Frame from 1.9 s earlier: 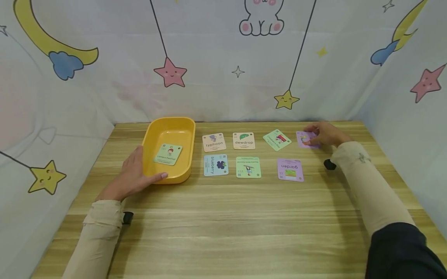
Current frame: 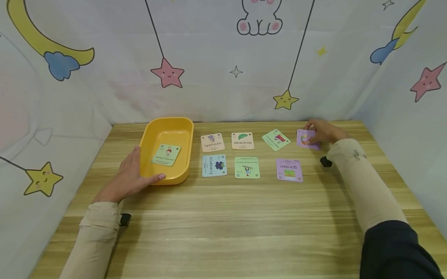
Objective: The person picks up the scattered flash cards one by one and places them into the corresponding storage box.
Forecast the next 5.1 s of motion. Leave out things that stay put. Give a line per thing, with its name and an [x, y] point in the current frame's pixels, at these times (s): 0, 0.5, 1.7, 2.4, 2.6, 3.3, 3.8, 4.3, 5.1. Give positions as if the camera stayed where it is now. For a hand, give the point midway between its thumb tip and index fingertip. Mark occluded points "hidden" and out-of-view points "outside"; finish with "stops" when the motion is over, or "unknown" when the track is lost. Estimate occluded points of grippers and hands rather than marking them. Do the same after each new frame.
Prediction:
purple flash card with an orange picture: [308, 139] [308, 139] [310, 139] [310, 140] [310, 139] [309, 138] [305, 136] [298, 133] [281, 130]
right hand: [300, 137] [300, 135] [302, 135] [303, 137] [303, 136] [303, 136] [298, 134] [291, 132] [275, 128]

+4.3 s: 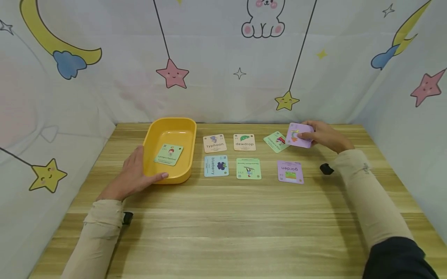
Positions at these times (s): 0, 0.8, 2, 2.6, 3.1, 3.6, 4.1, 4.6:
purple flash card with an orange picture: [300, 135] [283, 131] [250, 129] [238, 129] [228, 130] [220, 132] [212, 135] [204, 138]
right hand: [293, 133] [277, 129] [245, 127] [233, 126] [223, 128] [216, 130] [207, 132] [199, 135]

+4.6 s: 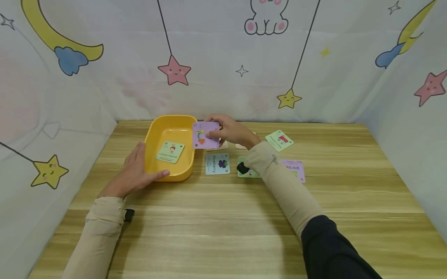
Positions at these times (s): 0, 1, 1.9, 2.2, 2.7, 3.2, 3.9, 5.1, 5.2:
purple flash card with an orange picture: [206, 136] [191, 138] [182, 142] [179, 142] [177, 143] [176, 145] stops
right hand: [201, 132] [188, 135] [178, 140] [177, 140] [174, 141] [173, 143] stops

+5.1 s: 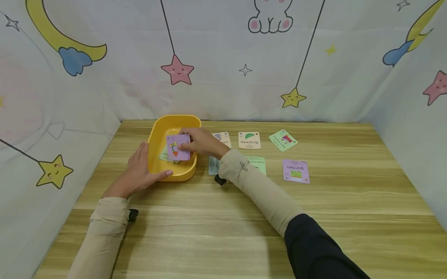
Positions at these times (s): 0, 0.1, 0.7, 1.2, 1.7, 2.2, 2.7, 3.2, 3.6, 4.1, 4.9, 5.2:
purple flash card with an orange picture: [178, 147] [178, 147] [179, 147] [178, 147] [179, 146] [179, 147] [175, 162] stops
right hand: [176, 145] [176, 145] [176, 145] [176, 145] [177, 145] [177, 145] [176, 144] [177, 145] [188, 144] [214, 147] [256, 155] [270, 157]

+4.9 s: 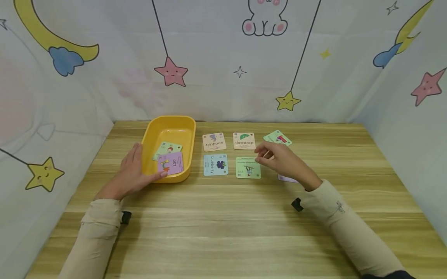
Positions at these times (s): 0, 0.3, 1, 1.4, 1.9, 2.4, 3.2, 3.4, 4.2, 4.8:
purple "garden" flash card: [287, 177] [287, 177] [287, 177] [291, 172] [291, 171] [291, 170] [290, 168] [289, 166] [284, 161] [271, 150]
right hand: [251, 156] [265, 158] [286, 165] [287, 167] [288, 168] [288, 166] [287, 165] [286, 164] [279, 157] [268, 147]

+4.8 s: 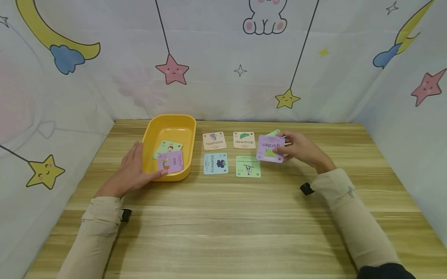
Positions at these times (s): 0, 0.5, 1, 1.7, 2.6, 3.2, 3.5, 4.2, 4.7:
purple "garden" flash card: [271, 149] [253, 144] [238, 141] [216, 139] [198, 138] [192, 139] [190, 138] [182, 140] [178, 141]
right hand: [268, 147] [251, 142] [236, 138] [215, 137] [197, 136] [191, 137] [189, 135] [182, 137] [178, 138]

